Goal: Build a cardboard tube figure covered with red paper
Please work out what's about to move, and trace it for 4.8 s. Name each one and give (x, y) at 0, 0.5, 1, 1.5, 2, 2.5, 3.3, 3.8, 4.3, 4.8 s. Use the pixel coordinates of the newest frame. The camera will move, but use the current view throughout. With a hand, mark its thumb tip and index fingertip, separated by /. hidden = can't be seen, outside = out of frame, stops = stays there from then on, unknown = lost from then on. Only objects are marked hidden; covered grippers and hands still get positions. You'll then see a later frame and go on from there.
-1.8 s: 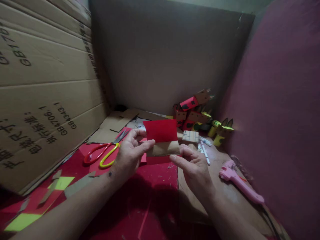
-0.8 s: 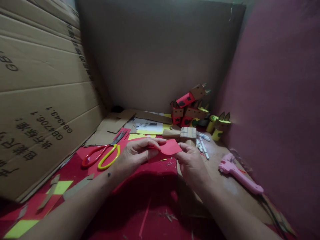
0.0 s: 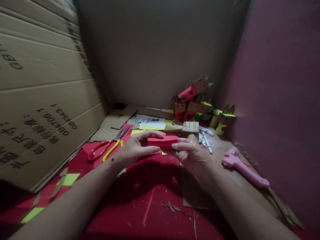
pink hot glue gun: (243, 169) (243, 169) (243, 169) (243, 169) (241, 163) (224, 174) (180, 164) (182, 163) (182, 163) (185, 165)
left hand: (161, 149)/(164, 139) (160, 145)/(162, 135) (161, 146)/(163, 135) (160, 144)/(160, 132) (162, 146)/(163, 133) (164, 150)/(164, 134) (163, 153)/(167, 137) stops
right hand: (171, 146)/(169, 139) (171, 140)/(166, 138) (171, 140)/(166, 139) (174, 138)/(171, 139) (240, 168)/(241, 156) (201, 178)/(186, 156) (178, 175)/(172, 149) (179, 177)/(175, 151) (180, 179)/(177, 152) (182, 173)/(178, 146)

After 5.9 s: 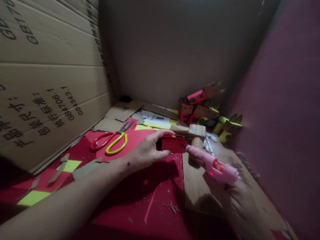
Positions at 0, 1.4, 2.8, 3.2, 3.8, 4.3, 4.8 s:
cardboard tube: (174, 145) (174, 143) (178, 150) (179, 151) (179, 154) (176, 152) (184, 141)
red paper wrapper: (174, 144) (174, 142) (178, 150) (179, 151) (179, 154) (177, 152) (184, 141)
pink hot glue gun: (213, 165) (239, 165) (244, 179) stops
left hand: (171, 153)/(175, 136) (171, 150)/(175, 134) (176, 156)/(180, 147) (175, 158)/(180, 150) (178, 167)/(182, 154) (176, 153)/(176, 154) (165, 134)/(163, 130)
right hand: (206, 171)/(196, 149) (235, 171)/(230, 152) (192, 154)/(190, 154) (199, 149)/(198, 153) (187, 151)/(184, 155) (181, 156)/(180, 155) (187, 143)/(187, 142)

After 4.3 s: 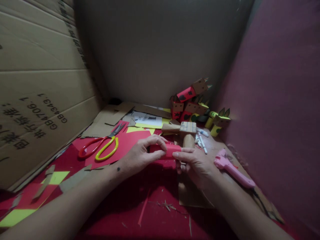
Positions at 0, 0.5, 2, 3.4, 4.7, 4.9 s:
cardboard tube: (166, 152) (173, 140) (164, 140) (166, 136) (169, 144) (170, 144)
red paper wrapper: (167, 151) (173, 140) (164, 140) (166, 136) (169, 144) (170, 144)
left hand: (166, 152)/(166, 154) (154, 135)/(152, 131) (163, 147)/(162, 143) (158, 138)/(156, 140) (161, 145)/(163, 144) (162, 145)/(164, 144)
right hand: (171, 155)/(170, 155) (176, 142)/(177, 141) (169, 147)/(166, 142) (178, 147)/(175, 141) (179, 149)/(176, 150) (177, 151)/(180, 146)

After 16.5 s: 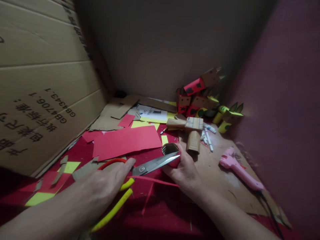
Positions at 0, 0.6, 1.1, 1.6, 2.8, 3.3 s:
scissors with red and yellow handles: (131, 174) (132, 173) (133, 172) hidden hidden (133, 166)
right hand: (162, 161)/(165, 152) (164, 159)/(167, 149) (165, 160)/(168, 148) (165, 159)/(167, 149) (161, 164)/(167, 152) (165, 158)/(168, 145)

